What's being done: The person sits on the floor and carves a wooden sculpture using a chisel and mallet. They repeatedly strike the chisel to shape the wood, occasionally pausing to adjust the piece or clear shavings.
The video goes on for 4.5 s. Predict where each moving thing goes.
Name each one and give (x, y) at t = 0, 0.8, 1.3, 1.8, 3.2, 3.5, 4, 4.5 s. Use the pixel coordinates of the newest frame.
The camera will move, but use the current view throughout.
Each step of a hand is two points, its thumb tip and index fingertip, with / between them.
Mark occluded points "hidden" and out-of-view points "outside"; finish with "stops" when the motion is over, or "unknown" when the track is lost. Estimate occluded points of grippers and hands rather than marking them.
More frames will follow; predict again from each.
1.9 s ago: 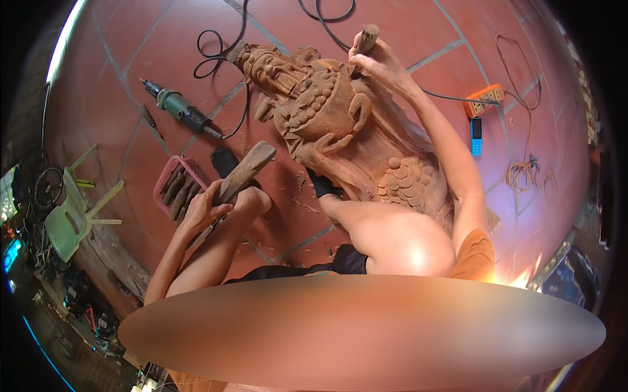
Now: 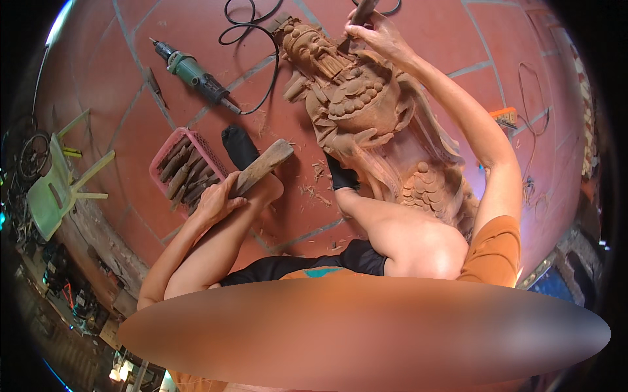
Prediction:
long wooden mallet: (247, 179) (237, 144) (222, 56) (245, 44) (254, 40) (255, 36) (271, 43) (276, 48)
wooden-handled chisel: (357, 20) (341, 11) (331, 10) (325, 11) (336, 13) (332, 16) (334, 17) (337, 20)
left hand: (243, 201)/(239, 172) (240, 171)/(231, 137) (243, 76)/(223, 27) (270, 53)/(251, 5) (281, 46)/(267, 6) (286, 46)/outside (288, 55)/(277, 9) (296, 60)/(286, 14)
right hand: (348, 23)/(346, 21) (330, 21)/(333, 12) (316, 19)/(325, 6) (315, 21)/(322, 9) (324, 23)/(333, 11) (323, 27)/(328, 16) stops

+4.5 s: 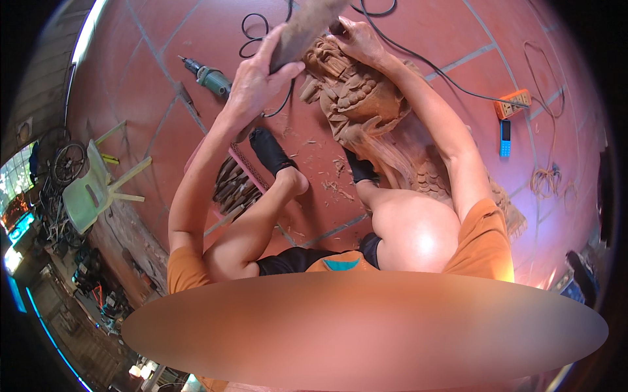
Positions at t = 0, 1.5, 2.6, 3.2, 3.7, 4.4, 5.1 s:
long wooden mallet: (281, 57) (261, 43) (258, 42) (252, 37) (257, 41) (192, 100) (219, 104)
wooden-handled chisel: (337, 28) (320, 22) (318, 14) (317, 13) (313, 15) (335, 7) (337, 13)
left hand: (298, 65)/(285, 28) (286, 43)/(268, 10) (277, 43)/(261, 17) (275, 35)/(260, 10) (276, 39)/(256, 16) (201, 115)/(189, 88) (230, 121)/(213, 94)
right hand: (328, 37)/(332, 25) (312, 31)/(320, 19) (310, 23)/(316, 14) (308, 21)/(311, 12) (305, 22)/(310, 13) (327, 10)/(327, 4) (324, 18)/(326, 12)

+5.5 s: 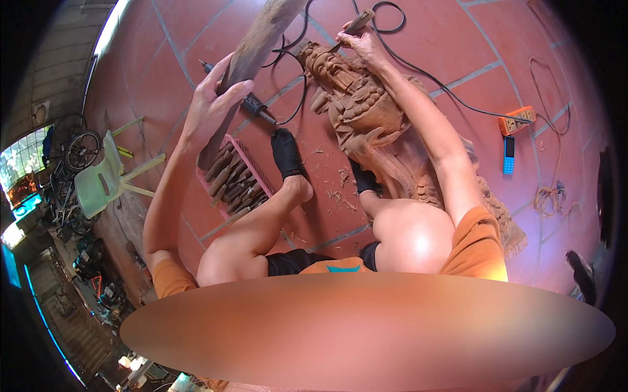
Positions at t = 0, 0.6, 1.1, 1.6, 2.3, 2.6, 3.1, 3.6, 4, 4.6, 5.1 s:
long wooden mallet: (238, 73) (305, 41) (302, 45) (306, 43) (255, 59) (237, 81) (232, 100) (235, 96) (259, 88) (270, 83) (253, 85)
wooden-handled chisel: (351, 29) (341, 40) (346, 40) (347, 42) (351, 34) (342, 35) (332, 38) (330, 39) (334, 39) (336, 46) (336, 39)
left hand: (250, 83)/(240, 57) (312, 57)/(302, 22) (311, 56)/(300, 26) (316, 56)/(302, 23) (267, 64)/(258, 42) (250, 85)/(241, 61) (246, 107)/(234, 76) (249, 103)/(233, 67) (273, 97)/(256, 61) (283, 95)/(261, 55) (264, 94)/(246, 66)
right hand: (339, 33)/(342, 29) (328, 44)/(334, 35) (337, 39)/(339, 34) (337, 40)/(339, 35) (341, 38)/(344, 31) (331, 42)/(332, 36) (323, 45)/(326, 36) (321, 48)/(325, 39) (323, 49)/(324, 39) (322, 51)/(328, 44) (327, 48)/(328, 39)

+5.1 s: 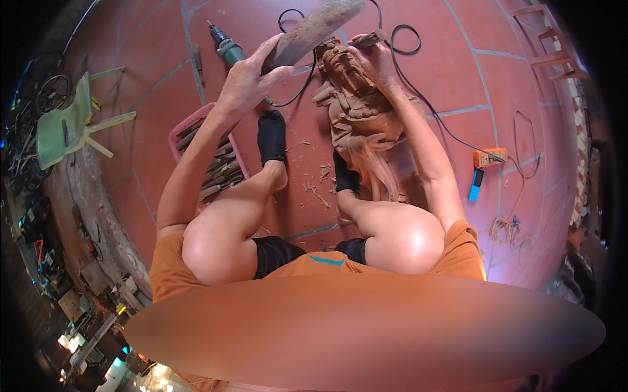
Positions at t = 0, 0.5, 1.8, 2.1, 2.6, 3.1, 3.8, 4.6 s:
long wooden mallet: (282, 57) (282, 60) (273, 74) (275, 72) (281, 74) (271, 78) (266, 83) (220, 41)
wooden-handled chisel: (361, 43) (346, 45) (342, 47) (339, 47) (332, 46) (356, 38) (333, 43) (327, 50)
left hand: (292, 69)/(280, 36) (296, 76)/(287, 29) (287, 90)/(276, 65) (288, 87)/(283, 70) (289, 87)/(280, 69) (286, 91)/(277, 83) (282, 95)/(273, 87) (237, 55)/(233, 47)
right hand: (349, 48)/(353, 40) (337, 52)/(339, 45) (335, 55)/(333, 45) (333, 57)/(330, 46) (329, 55)/(337, 47) (347, 47)/(349, 39) (328, 56)/(328, 44) (327, 58)/(327, 48)

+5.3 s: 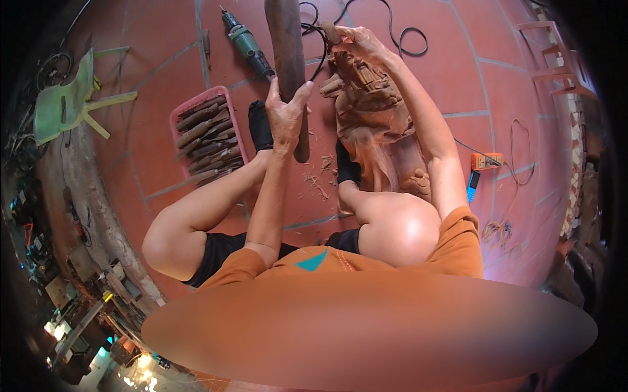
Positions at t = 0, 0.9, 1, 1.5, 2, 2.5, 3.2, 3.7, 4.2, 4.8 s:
long wooden mallet: (290, 71) (302, 80) (304, 79) (310, 84) (307, 84) (306, 90) (291, 89) (297, 89) (298, 90) (291, 95)
wooden-handled chisel: (335, 36) (329, 48) (328, 50) (329, 49) (330, 44) (326, 51) (332, 38) (326, 30) (320, 47) (316, 88)
left hand: (310, 81)/(300, 80) (321, 93)/(308, 88) (324, 94)/(310, 88) (329, 96)/(315, 89) (325, 95)/(313, 90) (323, 96)/(311, 89) (311, 93)/(301, 92) (316, 97)/(304, 95) (316, 98)/(305, 95) (310, 100)/(301, 102)
right hand: (332, 47)/(337, 38) (330, 54)/(325, 39) (332, 57)/(323, 40) (329, 50)/(319, 36) (329, 53)/(324, 38) (327, 56)/(317, 40) (330, 48)/(336, 37) (325, 30)/(325, 29) (321, 54)/(316, 41) (326, 86)/(314, 77)

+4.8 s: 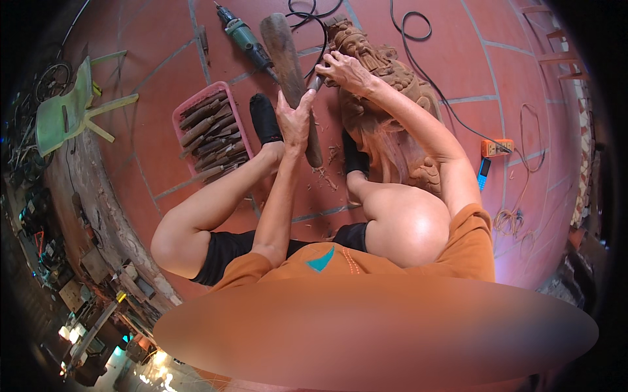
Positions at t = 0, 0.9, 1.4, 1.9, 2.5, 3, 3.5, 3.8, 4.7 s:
long wooden mallet: (292, 86) (310, 107) (308, 100) (301, 95) (307, 94) (303, 94) (305, 95) (306, 96) (321, 84)
wooden-handled chisel: (319, 77) (321, 64) (326, 61) (375, 20) (384, 21) (399, 23) (405, 31) (404, 34) (382, 32)
left hand: (312, 91)/(303, 93) (324, 111)/(317, 109) (328, 105)/(317, 102) (322, 101)/(313, 100) (323, 100)/(313, 99) (320, 99)/(311, 97) (321, 99)/(311, 97) (322, 100)/(313, 99) (337, 96)/(322, 86)
right hand: (329, 75)/(316, 67) (329, 63)/(318, 54) (332, 64)/(323, 50) (365, 26)/(367, 16) (373, 27)/(377, 16) (388, 25)/(394, 16) (395, 31)/(402, 27) (391, 34)/(398, 31) (368, 39)/(384, 31)

